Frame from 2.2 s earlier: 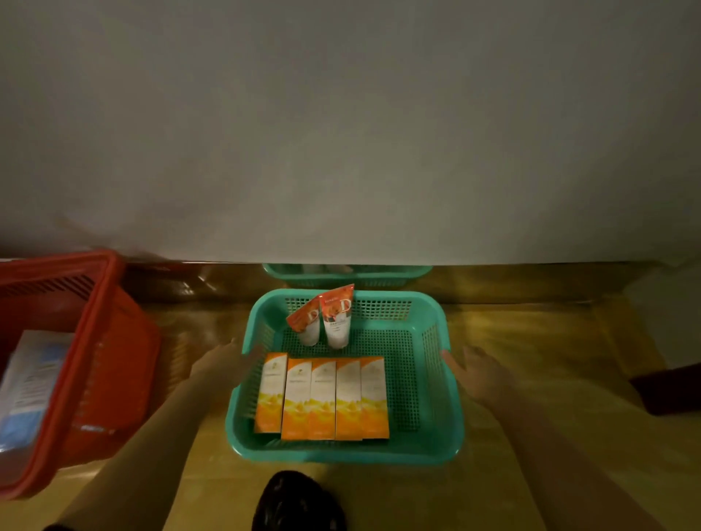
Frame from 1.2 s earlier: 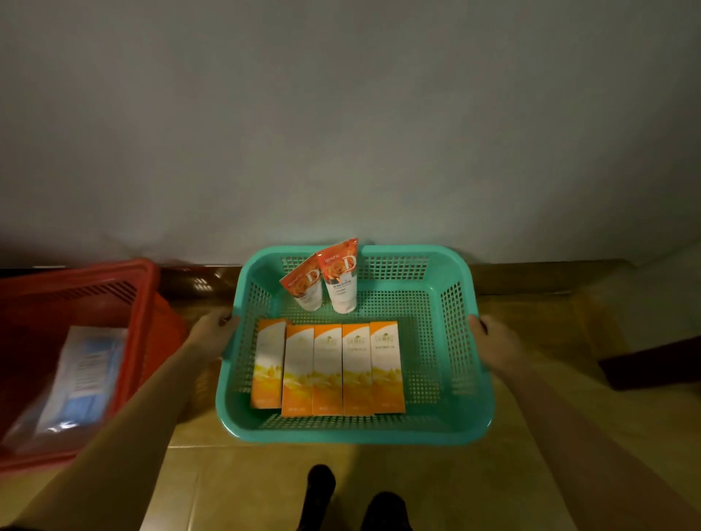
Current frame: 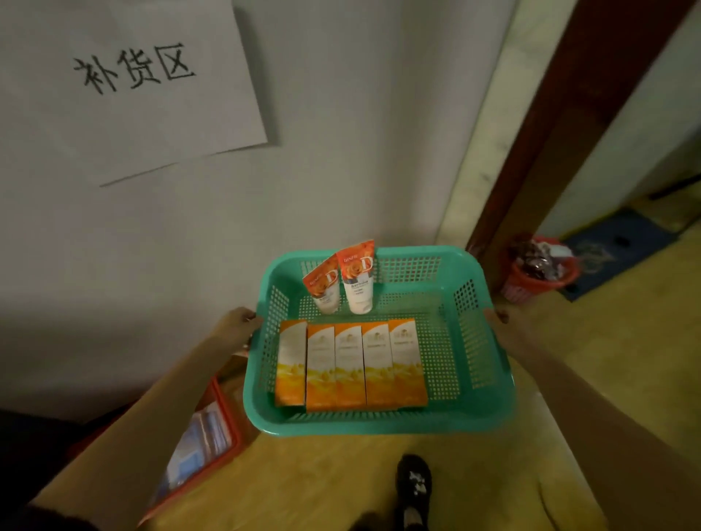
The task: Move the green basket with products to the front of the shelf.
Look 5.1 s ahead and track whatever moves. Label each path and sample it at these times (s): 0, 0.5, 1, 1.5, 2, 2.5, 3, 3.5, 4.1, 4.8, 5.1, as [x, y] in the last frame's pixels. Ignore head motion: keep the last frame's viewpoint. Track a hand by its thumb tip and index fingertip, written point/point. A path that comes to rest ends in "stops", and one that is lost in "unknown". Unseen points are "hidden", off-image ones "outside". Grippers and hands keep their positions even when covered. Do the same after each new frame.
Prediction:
green plastic basket: [377, 342] [527, 502] outside hidden hidden hidden hidden hidden hidden hidden hidden
orange and white box: [407, 362] outside outside outside hidden hidden hidden hidden hidden hidden hidden
orange and white box: [349, 366] [465, 492] outside outside hidden hidden hidden hidden hidden hidden hidden
orange and white box: [379, 365] [504, 515] outside outside hidden hidden hidden hidden hidden hidden hidden
orange and white box: [291, 362] [397, 443] outside outside hidden hidden hidden hidden hidden outside outside
orange and white box: [321, 367] [432, 477] outside outside hidden hidden hidden hidden hidden hidden hidden
left hand: [262, 317]/[259, 323] [390, 377]/[385, 382] outside outside unknown
right hand: [476, 304]/[479, 323] outside outside unknown

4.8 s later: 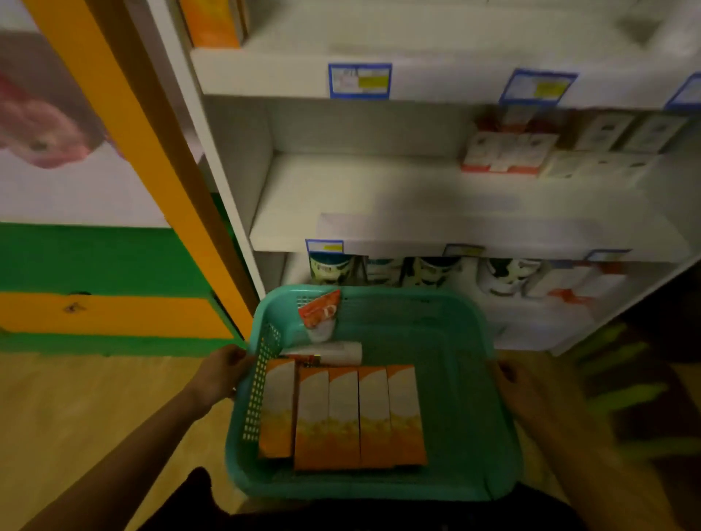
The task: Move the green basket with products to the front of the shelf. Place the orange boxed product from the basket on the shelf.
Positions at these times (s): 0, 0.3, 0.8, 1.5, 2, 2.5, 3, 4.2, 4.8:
green plastic basket: [372, 394] [378, 422] [374, 410] [369, 402] [365, 397] stops
orange and white box: [406, 416] [409, 429] [397, 431] [393, 424] [393, 424] [393, 424] [395, 430] [417, 264] outside
orange and white box: [344, 418] [351, 429] [352, 434] [352, 429] [352, 427] [352, 427] [353, 430] [293, 262] outside
orange and white box: [375, 417] [380, 428] [375, 433] stops
orange and white box: [277, 408] [290, 417] [300, 431] [306, 426] stops
orange and white box: [312, 419] [322, 431] [329, 435] stops
left hand: [255, 353]/[253, 364] [273, 374]/[269, 388] [285, 387]/[279, 397] [291, 386]/[282, 389] [309, 392]/[306, 394] [357, 410]/[360, 385] [357, 420]/[359, 385] [299, 228]/[308, 187] outside
right hand: [491, 359]/[482, 376] [483, 374]/[479, 381] [460, 391]/[461, 398] [444, 396]/[452, 385] [394, 407]/[398, 397] [379, 424]/[383, 390] [380, 420]/[381, 388] [420, 238]/[414, 193] outside

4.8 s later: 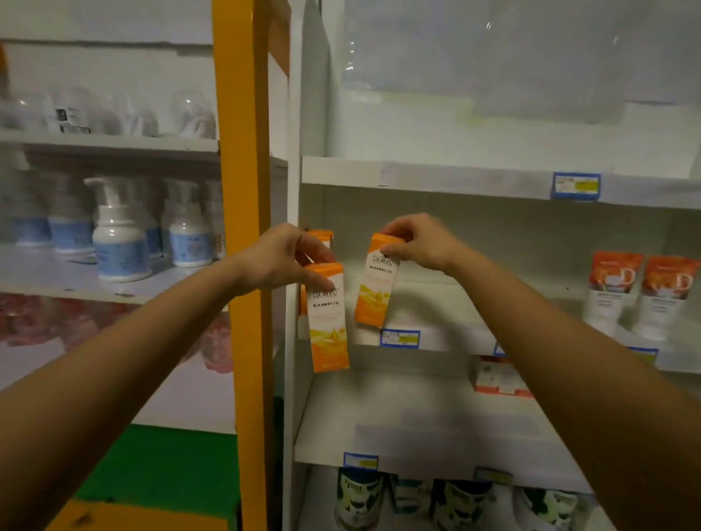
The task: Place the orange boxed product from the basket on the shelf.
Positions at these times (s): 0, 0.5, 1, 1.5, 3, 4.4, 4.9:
orange and white box: [378, 280] [353, 277] [348, 279] stops
orange and white box: [328, 316] [316, 288] [348, 281] [391, 274] [387, 280] stops
left hand: [331, 282]/[338, 262] [317, 254]/[322, 238] [349, 246]/[353, 230] [399, 247]/[400, 231] outside outside outside
right hand: [381, 250]/[380, 233] [352, 243]/[351, 232] [403, 268]/[400, 244] [459, 297]/[449, 289] outside outside outside

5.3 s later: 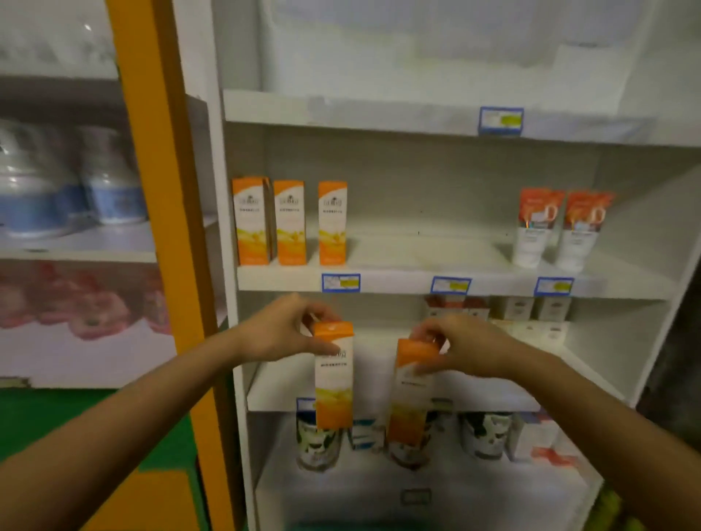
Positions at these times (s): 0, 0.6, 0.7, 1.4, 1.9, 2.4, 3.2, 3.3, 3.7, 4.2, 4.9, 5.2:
orange and white box: [334, 374] [363, 211] [364, 214] [362, 228] stops
orange and white box: [412, 392] [433, 235] [435, 227] [422, 224] [401, 227] stops
left hand: [338, 349]/[346, 325] [365, 179]/[369, 160] [368, 183]/[371, 163] [368, 197]/[369, 178] [362, 180]/[360, 157] [349, 182]/[351, 163] [341, 446]/[342, 429] [336, 485]/[336, 468] outside outside outside outside
right hand: [407, 368]/[405, 340] [437, 208]/[435, 190] [439, 201]/[438, 185] [425, 195]/[427, 180] [402, 200]/[404, 186] [402, 199]/[411, 170] [391, 459]/[394, 436] [387, 495]/[388, 466] outside outside outside outside

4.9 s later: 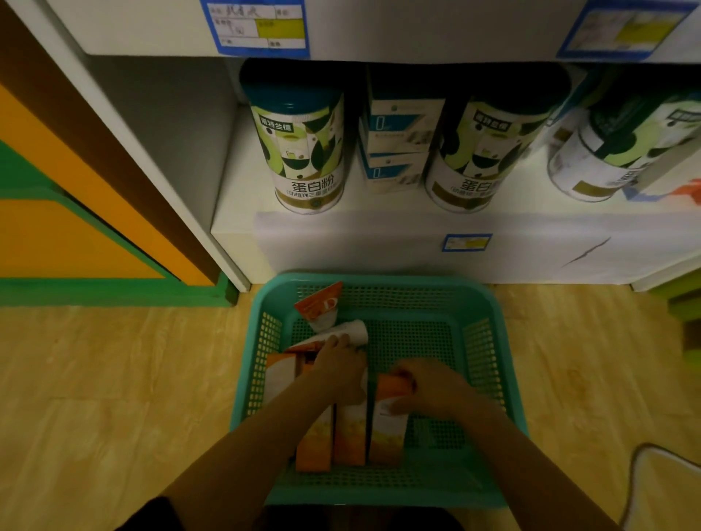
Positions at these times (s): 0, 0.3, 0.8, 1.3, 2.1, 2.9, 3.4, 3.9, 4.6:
orange and white box: [350, 418] [351, 411] [366, 265] hidden hidden hidden hidden hidden hidden
orange and white box: [390, 419] [399, 416] [516, 267] hidden hidden hidden hidden hidden hidden
left hand: [361, 387]/[356, 356] [361, 396]/[361, 356] [397, 227]/[386, 164] unknown
right hand: [384, 404]/[388, 373] [395, 405]/[402, 370] [554, 228]/[556, 159] unknown

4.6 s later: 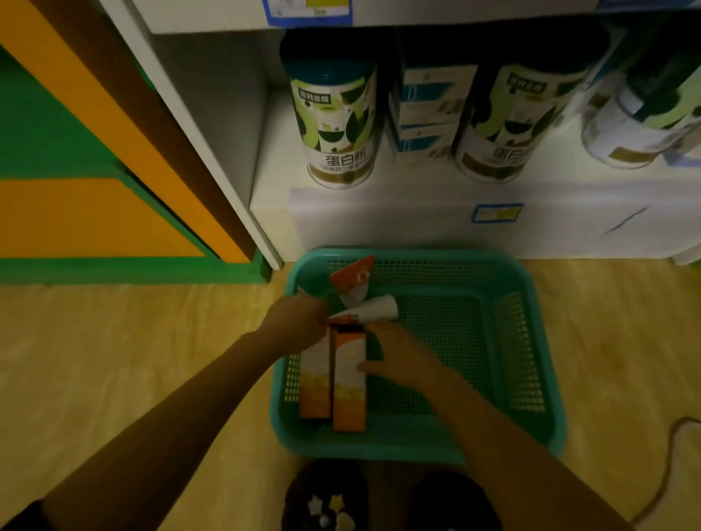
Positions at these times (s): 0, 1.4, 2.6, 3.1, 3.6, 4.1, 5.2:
orange and white box: [315, 372] [329, 407] hidden hidden hidden hidden hidden
orange and white box: [349, 381] [371, 412] hidden hidden hidden hidden hidden
left hand: [326, 317]/[323, 314] [355, 371]/[326, 332] unknown
right hand: [352, 364]/[355, 324] [365, 386]/[377, 358] unknown

